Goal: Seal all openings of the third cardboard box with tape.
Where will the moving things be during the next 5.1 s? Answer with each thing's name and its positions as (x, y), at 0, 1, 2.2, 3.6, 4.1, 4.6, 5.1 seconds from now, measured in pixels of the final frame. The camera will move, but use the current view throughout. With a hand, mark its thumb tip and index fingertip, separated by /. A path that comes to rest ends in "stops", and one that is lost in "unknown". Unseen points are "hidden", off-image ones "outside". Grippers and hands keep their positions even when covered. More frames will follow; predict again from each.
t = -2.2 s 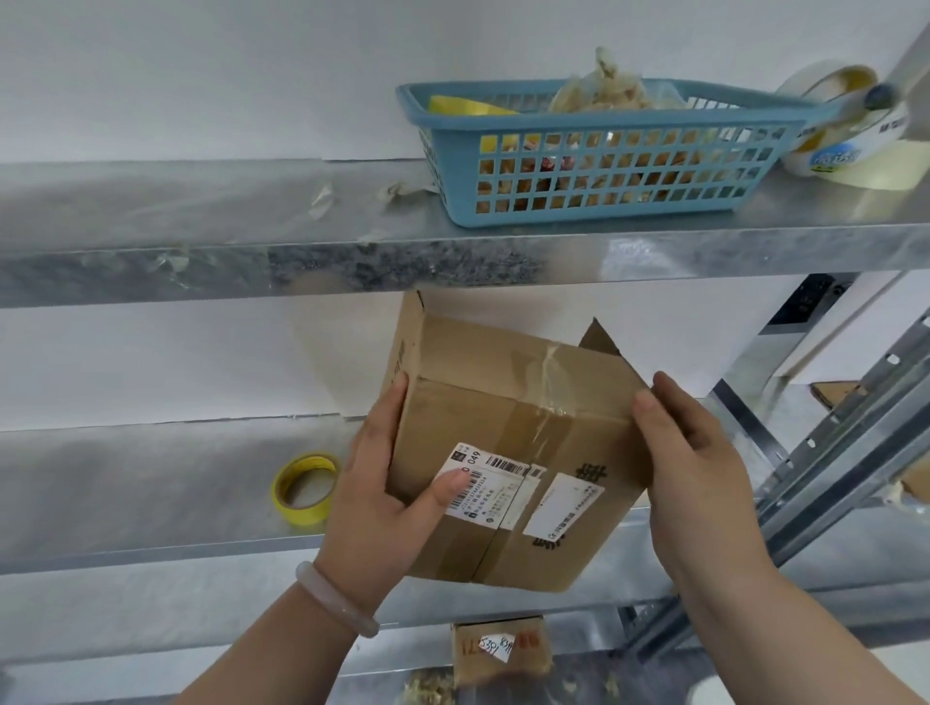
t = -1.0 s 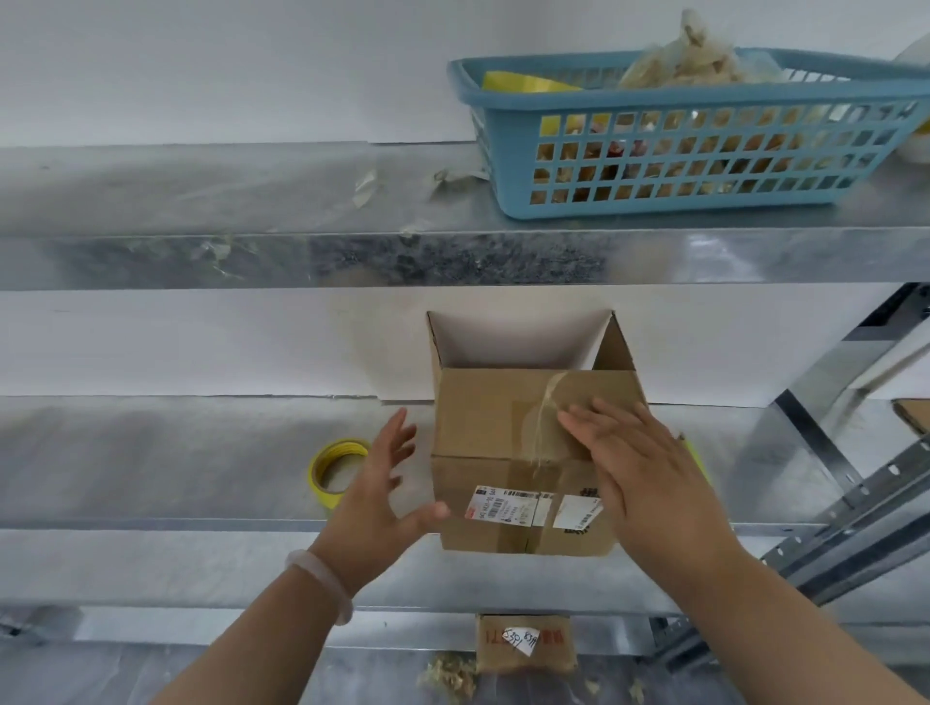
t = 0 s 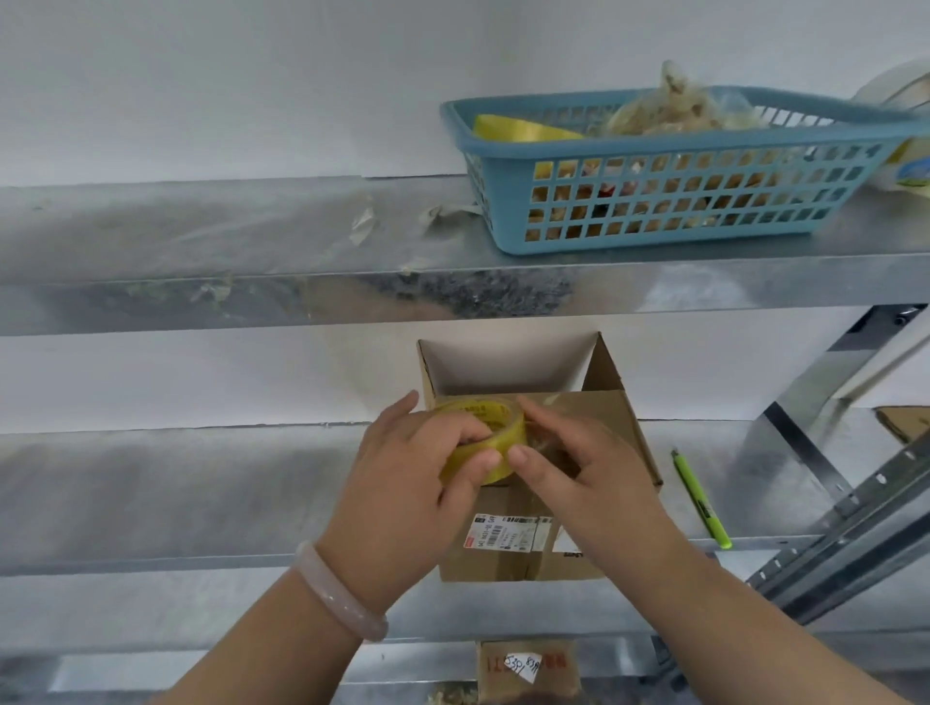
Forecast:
yellow roll of clear tape: (482, 440) (470, 428) (388, 481) (406, 493) (408, 492) (410, 485) (401, 477)
left hand: (489, 448)/(485, 442) (485, 451)/(451, 430) (384, 462)/(382, 464) (441, 492)/(423, 468) (441, 490)/(425, 470) (439, 485)/(429, 464) (435, 477)/(431, 456)
right hand: (501, 453)/(505, 398) (600, 399)/(602, 408) (728, 461)/(726, 469) (646, 485)/(642, 488) (664, 496)/(672, 440) (616, 478)/(610, 435) (468, 484)/(450, 435)

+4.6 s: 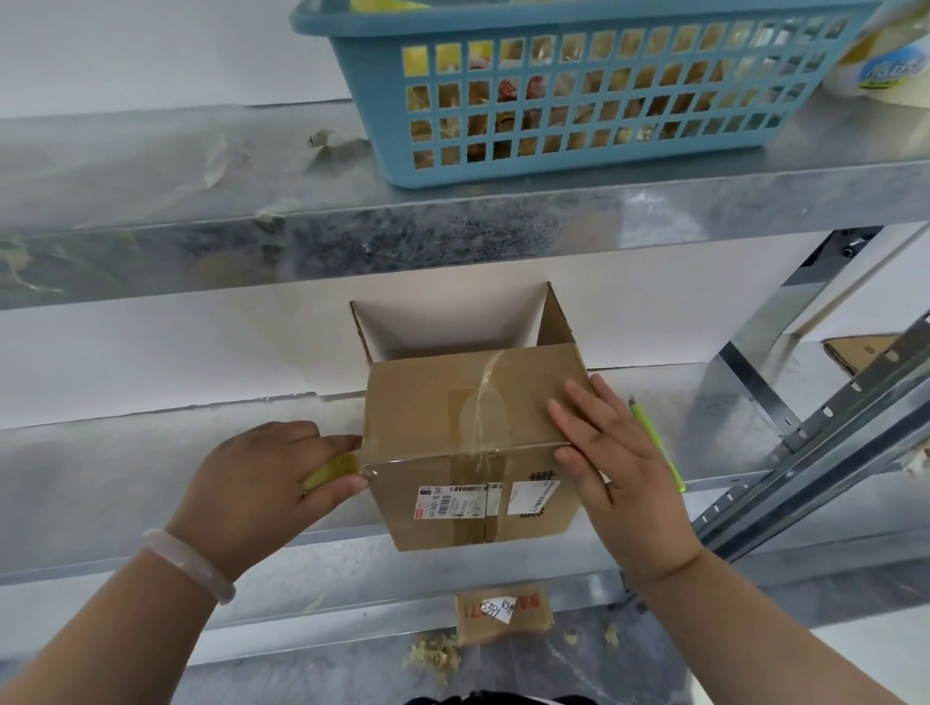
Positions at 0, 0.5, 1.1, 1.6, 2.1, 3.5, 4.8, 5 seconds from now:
yellow roll of clear tape: (331, 470) (322, 463) (292, 475) (275, 487) (274, 497) (316, 481) (310, 487) (316, 489)
green utility knife: (658, 445) (658, 445) (658, 445) (658, 445) (658, 445) (637, 417) (302, 479) (295, 477)
left hand: (363, 467)/(361, 441) (357, 459)/(362, 432) (318, 484)/(323, 444) (312, 508)/(328, 435) (288, 475)/(305, 434) (340, 473)/(337, 481) (326, 459)/(330, 462) (327, 470)/(334, 475)
right hand: (559, 440)/(553, 395) (397, 462)/(376, 409) (399, 458)/(379, 419) (397, 458)/(380, 421) (399, 456)/(381, 417) (657, 471)/(635, 455) (379, 557)/(347, 448) (374, 551)/(340, 445)

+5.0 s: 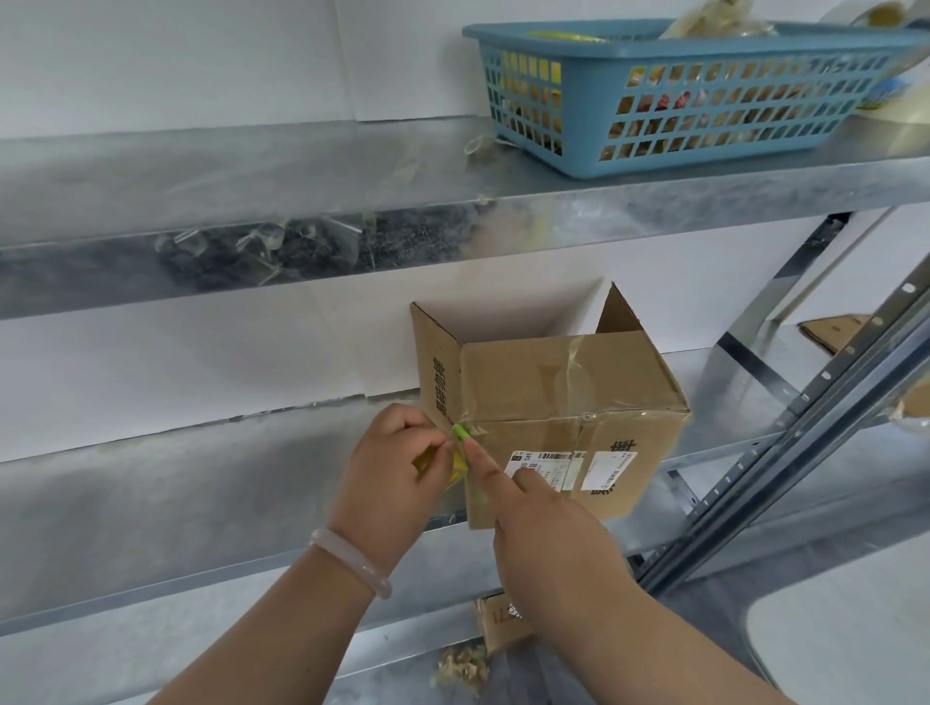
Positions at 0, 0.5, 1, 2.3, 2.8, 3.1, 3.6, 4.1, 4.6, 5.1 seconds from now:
large cardboard box with shipping labels: (551, 404) (551, 404) (551, 404) (603, 371) (597, 384) (610, 382) (603, 384) (604, 381) (603, 382) (588, 394)
yellow roll of clear tape: (443, 462) (441, 474) (386, 453) (354, 487) stops
green utility knife: (464, 436) (469, 438) (498, 449) hidden hidden hidden hidden hidden (698, 426) (698, 426)
left hand: (450, 445)/(455, 450) (441, 434)/(448, 443) (388, 435)/(391, 436) (540, 387)/(495, 362) (507, 401)/(475, 371) (618, 417)/(606, 386) (554, 418)/(563, 383) (580, 407)/(567, 387) (536, 390)/(465, 360) (491, 395)/(464, 369)
right hand: (508, 511)/(476, 415) (515, 514)/(476, 421) (540, 521)/(516, 429) (692, 375)/(688, 345) (692, 377)/(681, 347) (627, 419)/(612, 385) (649, 405)/(625, 381) (639, 396)/(629, 380) (672, 385)/(696, 342) (692, 427)/(668, 422)

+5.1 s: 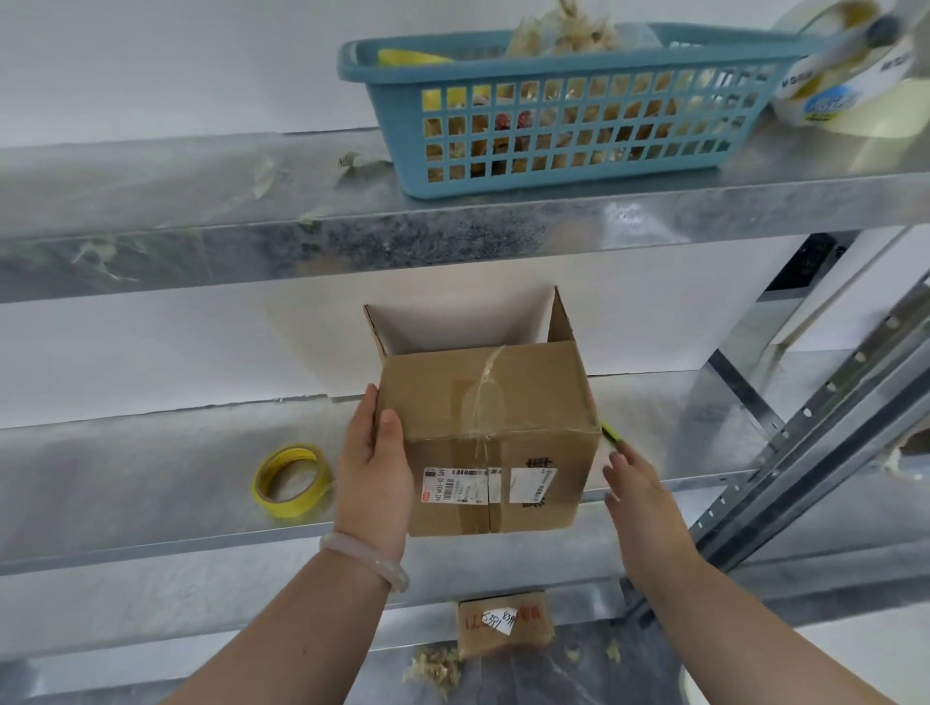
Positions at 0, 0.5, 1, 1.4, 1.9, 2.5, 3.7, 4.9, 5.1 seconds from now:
large cardboard box with shipping labels: (485, 414) (507, 415) (463, 409) (475, 417) (488, 406) (477, 399) (470, 408) stops
yellow roll of clear tape: (294, 483) (294, 483) (294, 483) (294, 483) (291, 473) (300, 401) (297, 439) (328, 437) (313, 445)
left hand: (383, 407)/(368, 379) (354, 450)/(368, 431) (356, 450)/(379, 446) (365, 448)/(382, 434) (312, 475)/(306, 449) (278, 443)/(282, 430) (273, 449)/(293, 446) (338, 427)/(302, 448) (297, 420)/(281, 454)
right hand: (615, 458)/(598, 449) (620, 471)/(604, 458) (577, 436)/(571, 398) (572, 426)/(569, 395) (540, 446)/(553, 390) (315, 432)/(321, 358) (407, 393)/(399, 397) (515, 377)/(508, 394) (555, 387)/(548, 403)

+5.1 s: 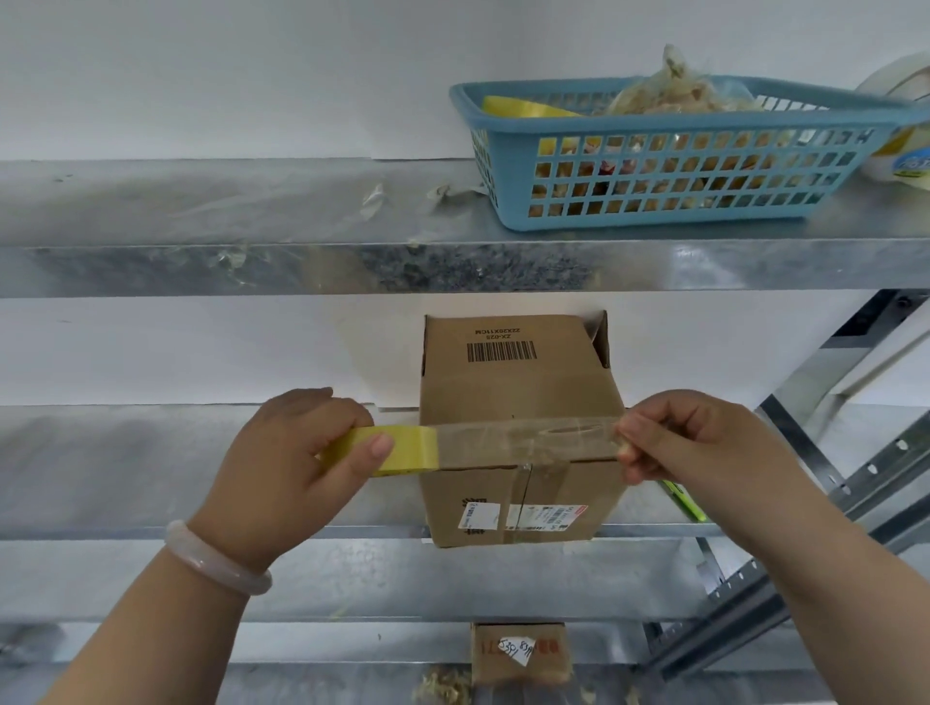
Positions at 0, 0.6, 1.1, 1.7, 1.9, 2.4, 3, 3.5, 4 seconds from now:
left hand: (386, 424)/(363, 454) (391, 439)/(362, 465) (405, 453)/(355, 462) (423, 455)/(379, 470) (422, 453)/(378, 470) (416, 455)/(381, 470) (404, 443)/(365, 454) (407, 458)/(365, 466) (414, 455)/(377, 468)
right hand: (623, 417)/(616, 432) (674, 436)/(668, 447) (675, 440)/(671, 455) (644, 452)/(635, 464) (637, 455)/(624, 459) (663, 463)/(658, 455) (545, 450)/(538, 413) (541, 447)/(534, 417) (549, 463)/(548, 412)

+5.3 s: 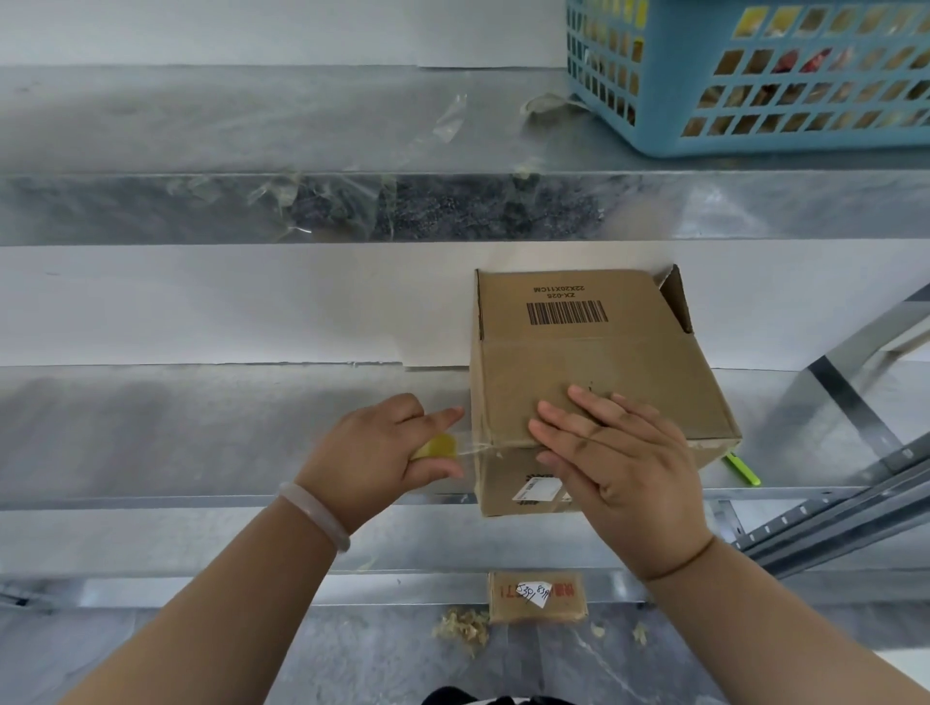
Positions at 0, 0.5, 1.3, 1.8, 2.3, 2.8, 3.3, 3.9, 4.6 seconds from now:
yellow roll of clear tape: (433, 448) (423, 460) (434, 446) (430, 453) (433, 450) (449, 455) (453, 458) (437, 458) (442, 455)
green utility knife: (741, 468) (741, 468) (741, 468) (741, 468) (741, 468) (732, 464) (703, 427) (662, 479) (484, 444)
left hand: (463, 456)/(458, 408) (435, 443)/(429, 402) (452, 435)/(459, 444) (447, 439)/(455, 440) (452, 437)/(462, 434) (461, 439)/(460, 446) (466, 440)/(468, 450) (455, 444)/(462, 438) (457, 443)/(461, 446)
right hand: (543, 440)/(533, 417) (540, 428)/(532, 408) (533, 432)/(533, 407) (482, 412)/(485, 386) (477, 415)/(488, 372) (757, 474)/(778, 453) (745, 454)/(736, 467) (649, 544)/(647, 526) (509, 536)/(493, 438)

